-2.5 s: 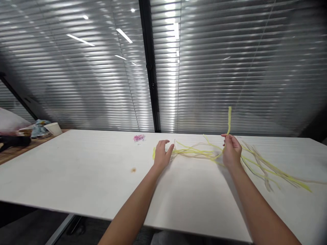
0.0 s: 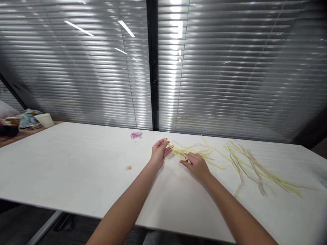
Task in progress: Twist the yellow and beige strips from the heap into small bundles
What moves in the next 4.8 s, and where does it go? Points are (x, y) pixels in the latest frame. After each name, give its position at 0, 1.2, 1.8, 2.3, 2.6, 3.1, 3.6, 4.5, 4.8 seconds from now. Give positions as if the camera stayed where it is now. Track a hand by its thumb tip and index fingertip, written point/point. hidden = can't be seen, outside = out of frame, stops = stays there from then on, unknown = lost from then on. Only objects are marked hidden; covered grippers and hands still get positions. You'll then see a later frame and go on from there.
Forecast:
yellow strip: (177, 152) (176, 151) (178, 152) (182, 160) (183, 163) (185, 161) (161, 143) (158, 147) (156, 148)
left hand: (169, 142)/(167, 140) (167, 141)/(165, 140) (174, 144)/(173, 142) (186, 155)/(188, 157) (187, 158)/(191, 158) (187, 166)/(192, 161) (163, 147)/(161, 137) (170, 150)/(172, 153) (181, 156)/(178, 153)
right hand: (181, 161)/(181, 154) (184, 158)/(184, 155) (187, 155)/(186, 155) (187, 156)/(186, 155) (187, 155)/(188, 156) (187, 155)/(187, 155) (189, 152)/(186, 149) (191, 149)/(189, 148) (195, 148)/(192, 146)

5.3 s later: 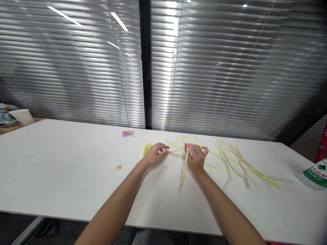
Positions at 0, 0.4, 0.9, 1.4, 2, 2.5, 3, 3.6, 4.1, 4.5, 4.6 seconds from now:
yellow strip: (188, 150) (201, 147) (221, 143) (191, 145) (190, 146) (181, 150) (173, 154) (168, 153) (169, 152) (168, 148) (168, 148)
left hand: (169, 151)/(170, 149) (165, 154)/(169, 153) (168, 153)/(171, 153) (166, 142)/(170, 142) (165, 140)/(167, 144) (168, 141)/(170, 144) (167, 141)/(168, 142) (163, 139)/(163, 141) stops
right hand: (187, 147)/(185, 145) (199, 143)/(197, 140) (219, 139)/(218, 135) (190, 143)/(188, 142) (189, 146)/(188, 144) unknown

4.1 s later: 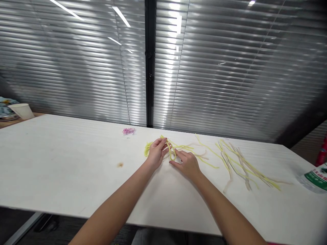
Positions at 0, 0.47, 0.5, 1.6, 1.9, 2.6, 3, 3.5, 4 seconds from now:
yellow strip: (171, 151) (170, 147) (170, 147) (171, 161) (177, 156) (175, 151) (173, 150) (173, 151) (159, 140)
left hand: (167, 139)/(166, 140) (165, 138)/(164, 140) (165, 138)/(164, 140) (172, 144)/(171, 147) (173, 146)/(170, 149) (177, 148)/(173, 151) (176, 148)/(171, 148) (175, 148)/(173, 153) (160, 138)/(161, 143)
right hand: (170, 161)/(174, 150) (175, 157)/(173, 153) (175, 157)/(173, 154) (174, 160)/(170, 156) (178, 157)/(175, 152) (179, 155)/(175, 151) (178, 157)/(176, 157) (174, 158)/(175, 153) (172, 159)/(175, 148)

